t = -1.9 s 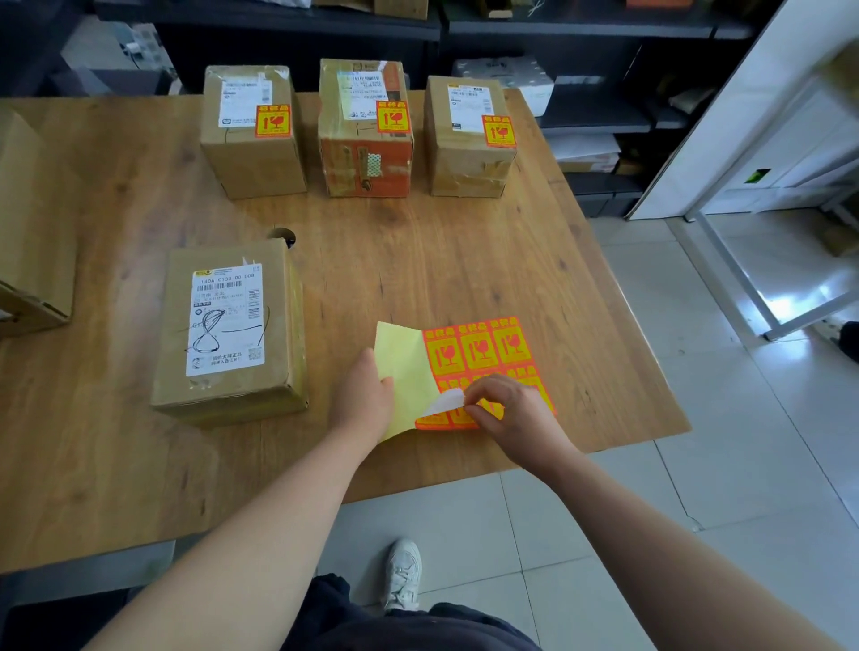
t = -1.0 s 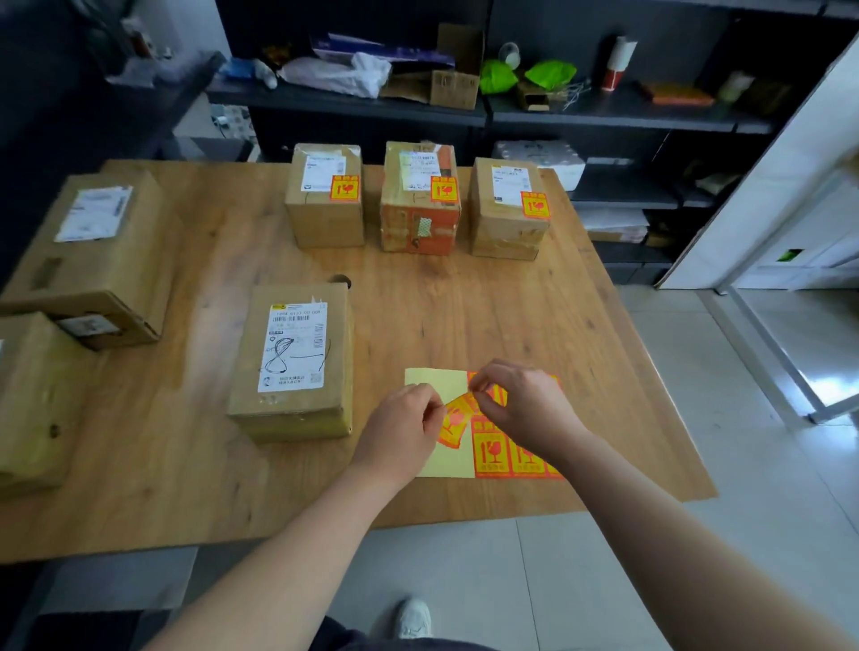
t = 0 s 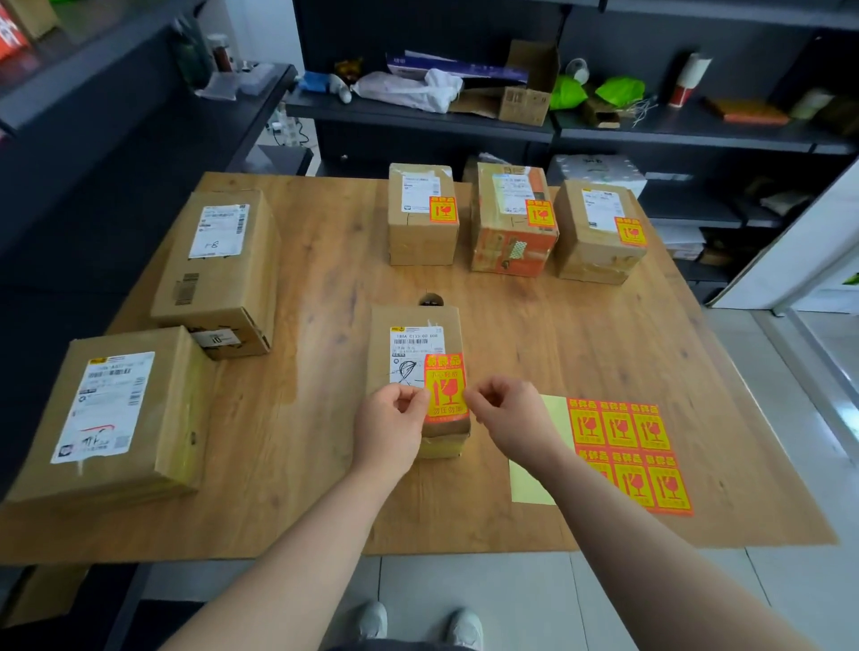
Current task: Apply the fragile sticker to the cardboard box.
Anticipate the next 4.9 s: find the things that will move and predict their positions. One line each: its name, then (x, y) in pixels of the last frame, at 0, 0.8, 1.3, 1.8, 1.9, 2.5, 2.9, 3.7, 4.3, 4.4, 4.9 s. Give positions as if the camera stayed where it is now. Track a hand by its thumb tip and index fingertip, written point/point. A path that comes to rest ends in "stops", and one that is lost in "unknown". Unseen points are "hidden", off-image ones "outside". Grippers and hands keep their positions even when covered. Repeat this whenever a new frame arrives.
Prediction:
small cardboard box with black scribble on label: (415, 369) (415, 369) (415, 369) (415, 369) (415, 369) (415, 369) (415, 369) (415, 369) (403, 358) (388, 334) (329, 189)
red and yellow fragile sticker: (446, 388) (448, 399) (448, 400) (448, 402) (446, 402) (445, 403) (446, 402) (441, 404) (431, 360) (416, 333) (349, 189)
left hand: (425, 388)/(427, 399) (430, 390)/(421, 403) (430, 394)/(420, 407) (432, 397)/(420, 405) (431, 398)/(417, 397) (428, 402)/(432, 368) (434, 410)/(428, 361) (413, 419)/(400, 374) (382, 380)/(356, 378) (367, 352)/(340, 348) (304, 198)/(290, 199)
right hand: (467, 388)/(471, 408) (463, 405)/(470, 415) (463, 406)/(470, 416) (462, 408)/(469, 418) (461, 406)/(472, 412) (461, 411)/(456, 384) (455, 414)/(458, 369) (449, 416)/(445, 371) (444, 359)/(446, 368) (429, 331)/(431, 341) (356, 190)/(359, 204)

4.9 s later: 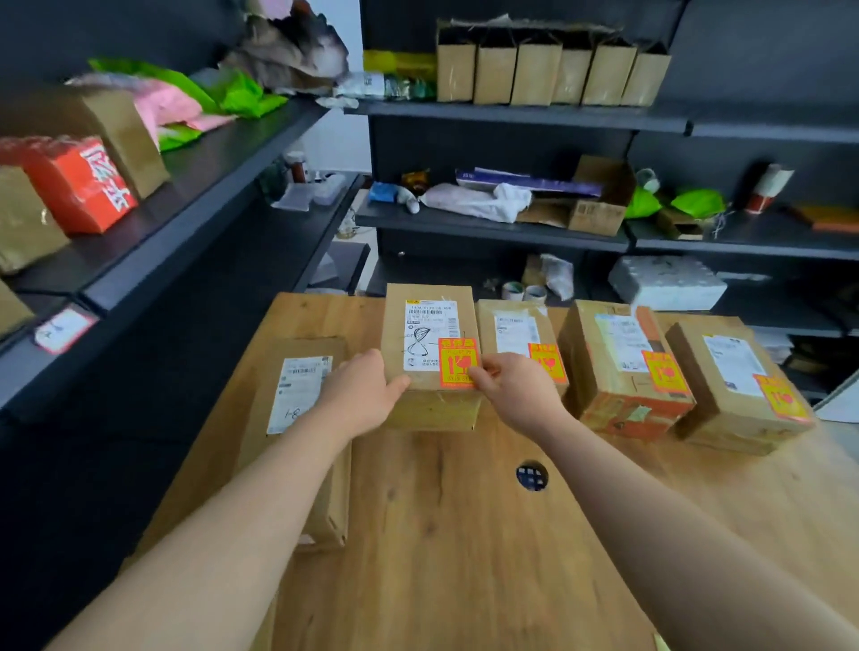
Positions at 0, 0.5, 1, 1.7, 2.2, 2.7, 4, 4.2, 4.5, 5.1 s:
long cardboard box marked 8-1: (298, 409) (298, 409) (298, 409) (298, 409) (310, 432) (310, 409) (544, 646) stops
red and yellow fragile sticker: (458, 362) (442, 352) stops
left hand: (407, 374)/(388, 370) (401, 360)/(387, 362) (410, 358)/(394, 340) (288, 520)/(225, 460) (285, 520)/(259, 474) (284, 502)/(259, 451) outside outside outside/(570, 623) outside/(696, 618)
right hand: (467, 365)/(467, 376) (451, 353)/(464, 370) (444, 364)/(453, 347) (333, 481)/(350, 431) (305, 488)/(340, 463) (303, 464)/(331, 444) outside outside outside outside/(775, 647)

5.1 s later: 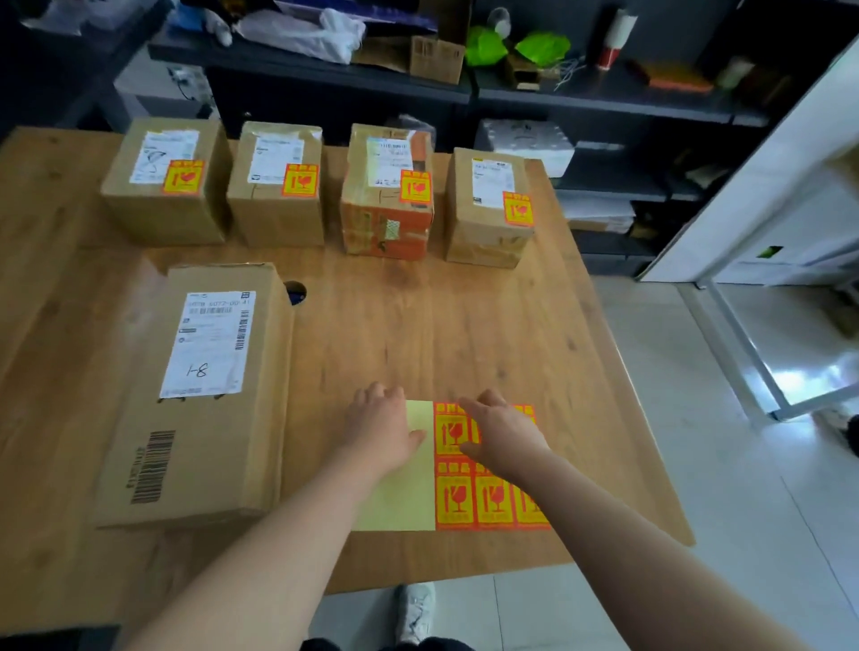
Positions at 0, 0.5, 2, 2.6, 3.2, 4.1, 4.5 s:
red and yellow fragile sticker: (452, 428) (452, 428) (469, 436) (455, 426) (466, 430) (466, 423) (390, 376)
left hand: (426, 426)/(399, 383) (437, 432)/(417, 381) (443, 396)/(445, 419) (418, 402)/(420, 407) (454, 463)/(430, 429) (455, 415)/(447, 418) (373, 384)/(374, 397)
right hand: (460, 442)/(455, 395) (458, 443)/(455, 393) (464, 411)/(455, 404) (478, 422)/(474, 422) (489, 426)/(486, 428) (484, 392)/(481, 386) (411, 381)/(416, 394)

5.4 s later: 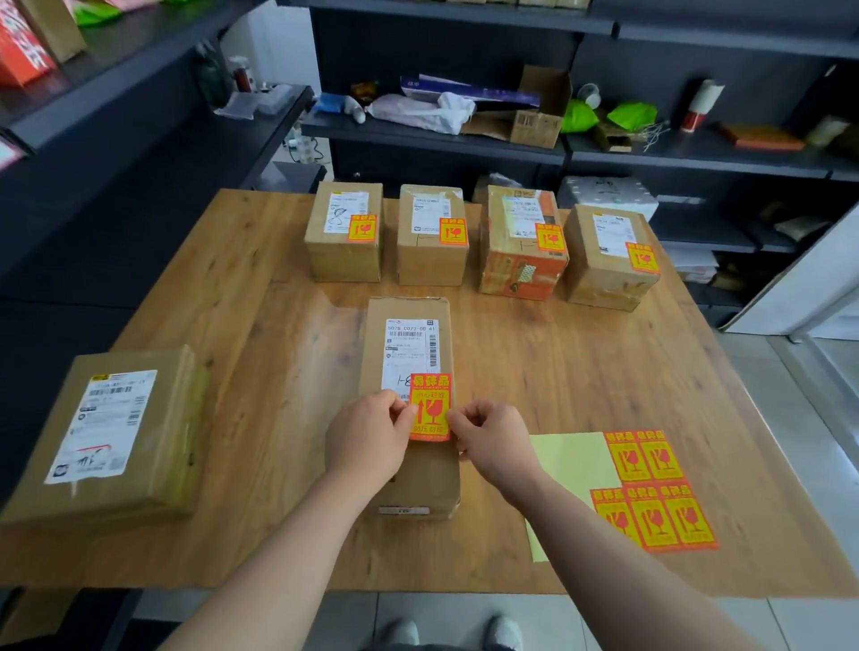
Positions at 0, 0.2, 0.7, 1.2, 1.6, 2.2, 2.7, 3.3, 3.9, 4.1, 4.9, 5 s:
long cardboard box marked 8-1: (408, 400) (408, 400) (408, 400) (408, 400) (408, 400) (408, 400) (408, 400) (408, 404) (383, 383) (330, 328) (233, 212) (239, 213)
red and yellow fragile sticker: (429, 407) (434, 403) (434, 405) (434, 407) (434, 407) (434, 409) (434, 411) (435, 411) (412, 386) (359, 325) (249, 199) (253, 201)
left hand: (411, 397)/(402, 417) (416, 391)/(404, 413) (418, 390)/(402, 414) (418, 392)/(402, 413) (419, 394)/(403, 413) (417, 412)/(423, 379) (413, 430)/(402, 373) (396, 428)/(355, 374) (352, 407)/(349, 397) (297, 354)/(297, 341) (208, 209)/(207, 207) (215, 210)/(215, 207)
right hand: (449, 409)/(451, 428) (455, 407)/(456, 426) (456, 409)/(458, 426) (450, 410)/(459, 428) (448, 409)/(460, 427) (442, 410)/(443, 379) (449, 432)/(442, 385) (451, 419)/(455, 376) (426, 402)/(420, 394) (375, 340)/(366, 332) (255, 206)/(264, 217) (261, 209)/(269, 222)

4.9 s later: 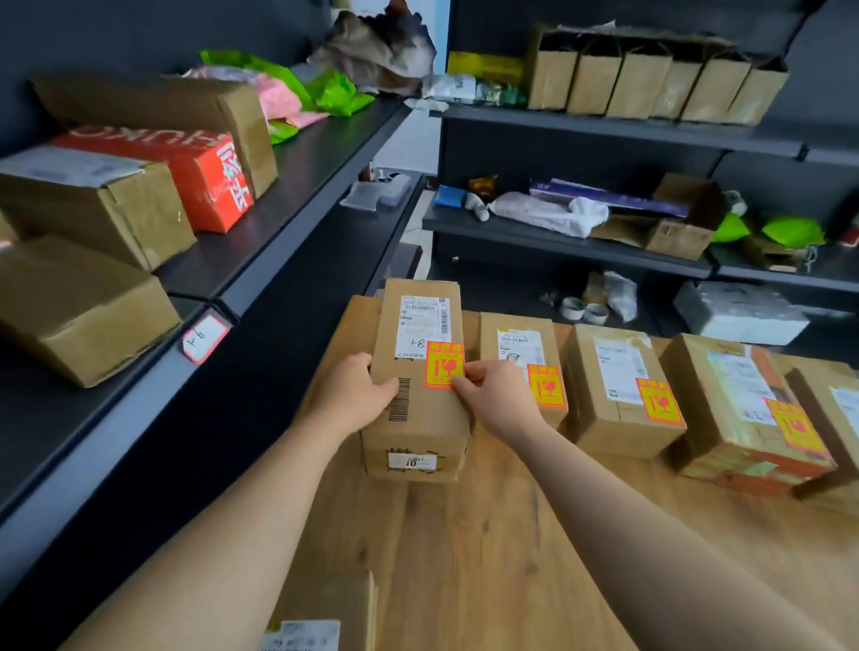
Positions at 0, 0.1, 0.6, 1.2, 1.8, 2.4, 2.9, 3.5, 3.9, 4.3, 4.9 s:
wide cardboard box with red mark on label: (322, 617) (322, 617) (322, 617) (322, 617) (322, 617) (469, 650) outside outside stops
left hand: (399, 376)/(393, 369) (398, 370)/(394, 363) (401, 374)/(397, 365) (402, 437)/(392, 404) outside outside outside outside outside outside outside
right hand: (450, 374)/(452, 382) (448, 370)/(450, 383) (445, 371)/(450, 380) (434, 432)/(448, 404) outside outside outside outside outside outside outside

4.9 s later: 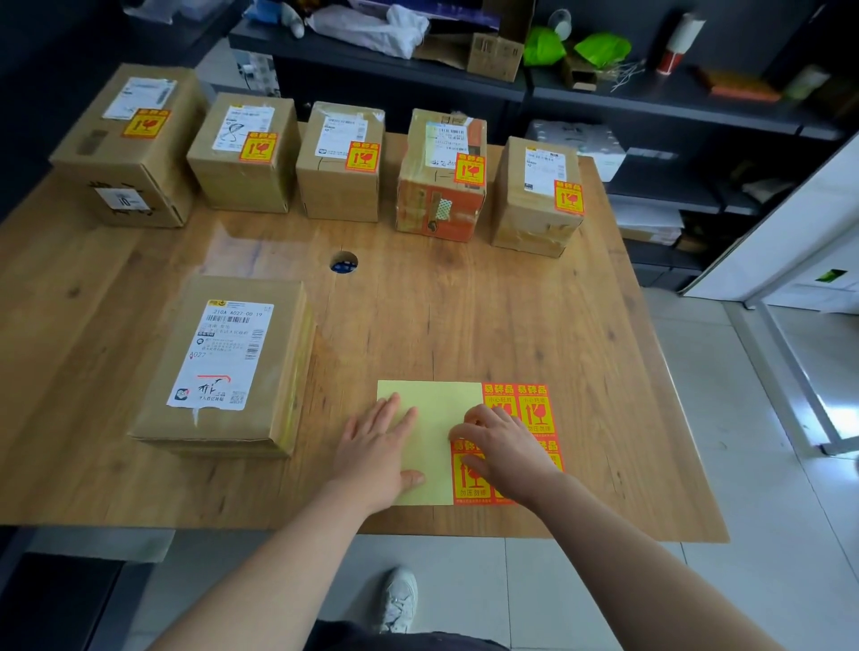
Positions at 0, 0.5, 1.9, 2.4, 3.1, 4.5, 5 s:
red and yellow fragile sticker: (470, 474) (470, 474) (470, 476) (473, 473) (476, 482) (211, 395) (203, 413)
left hand: (424, 464)/(413, 395) (425, 465)/(415, 396) (426, 467)/(414, 398) (427, 460)/(438, 409) (469, 469)/(464, 468) (230, 394)/(214, 349) (226, 390)/(217, 406)
right hand: (458, 452)/(446, 430) (463, 450)/(453, 431) (455, 437)/(449, 438) (485, 439)/(479, 444) (505, 455)/(484, 426) (280, 395)/(279, 418) (277, 411)/(272, 435)

